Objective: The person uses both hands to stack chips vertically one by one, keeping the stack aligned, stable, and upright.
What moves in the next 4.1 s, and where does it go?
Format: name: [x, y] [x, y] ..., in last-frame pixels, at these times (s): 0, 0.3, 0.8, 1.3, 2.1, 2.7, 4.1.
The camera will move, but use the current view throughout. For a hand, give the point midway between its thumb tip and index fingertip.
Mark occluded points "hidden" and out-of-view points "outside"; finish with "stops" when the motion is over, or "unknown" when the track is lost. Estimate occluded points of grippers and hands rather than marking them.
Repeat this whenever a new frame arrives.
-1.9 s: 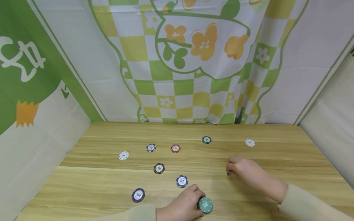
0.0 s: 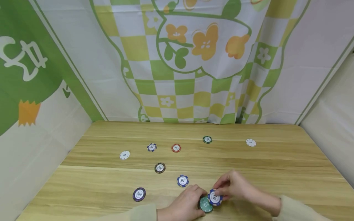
blue 10 poker chip: [215, 197] [212, 199] [209, 202] [207, 204] stops
right hand: [208, 191] [206, 192] [204, 195] [202, 196] [206, 182] [214, 168] [240, 140]

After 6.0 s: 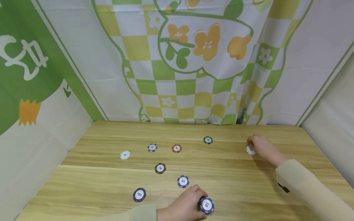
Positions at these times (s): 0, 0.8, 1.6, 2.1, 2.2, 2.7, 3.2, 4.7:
white 5 poker chip: [251, 150] [244, 159] [237, 173] [233, 182] [232, 184] [226, 190] [217, 196] [207, 204]
right hand: [242, 146] [237, 155] [229, 169] [225, 176] [223, 177] [218, 184] [211, 190] [204, 197]

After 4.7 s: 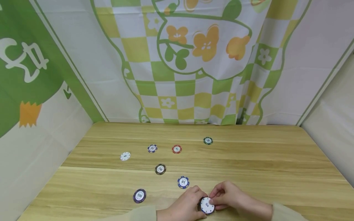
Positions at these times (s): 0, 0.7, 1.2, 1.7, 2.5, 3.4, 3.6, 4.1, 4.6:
right hand: [204, 198] [206, 170] [206, 160] [206, 151] [203, 141] [201, 143] [201, 144] [204, 144] [204, 146]

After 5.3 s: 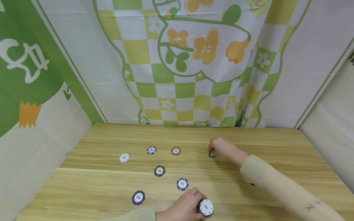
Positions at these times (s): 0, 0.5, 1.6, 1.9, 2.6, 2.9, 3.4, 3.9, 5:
green 20 poker chip: [212, 153] [214, 159] [217, 177] [216, 180] [213, 191] [210, 196] [209, 202] [208, 206] [207, 207]
right hand: [205, 151] [207, 156] [210, 170] [210, 173] [207, 184] [206, 189] [204, 194] [203, 198] [202, 197]

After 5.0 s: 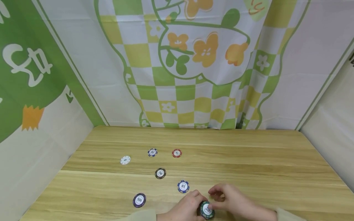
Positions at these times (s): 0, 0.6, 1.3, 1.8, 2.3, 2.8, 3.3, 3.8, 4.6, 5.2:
blue 10 poker chip: [183, 187] [183, 187] [184, 188] [185, 189] [185, 188] [186, 188] [186, 189] [186, 191] [189, 196] [194, 200]
left hand: [201, 209] [198, 209] [191, 191] [185, 186] [182, 186] [182, 186] [182, 187] [183, 188] [187, 193] [191, 192]
right hand: [202, 199] [205, 209] stops

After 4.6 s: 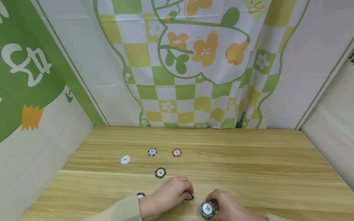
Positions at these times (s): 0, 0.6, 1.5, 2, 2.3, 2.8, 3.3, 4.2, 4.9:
blue 10 poker chip: [189, 196] [194, 199] [203, 207] [206, 208] stops
left hand: [187, 193] [191, 192] [195, 198] [198, 199] [199, 200] [199, 200] [200, 200] [180, 193] [156, 185]

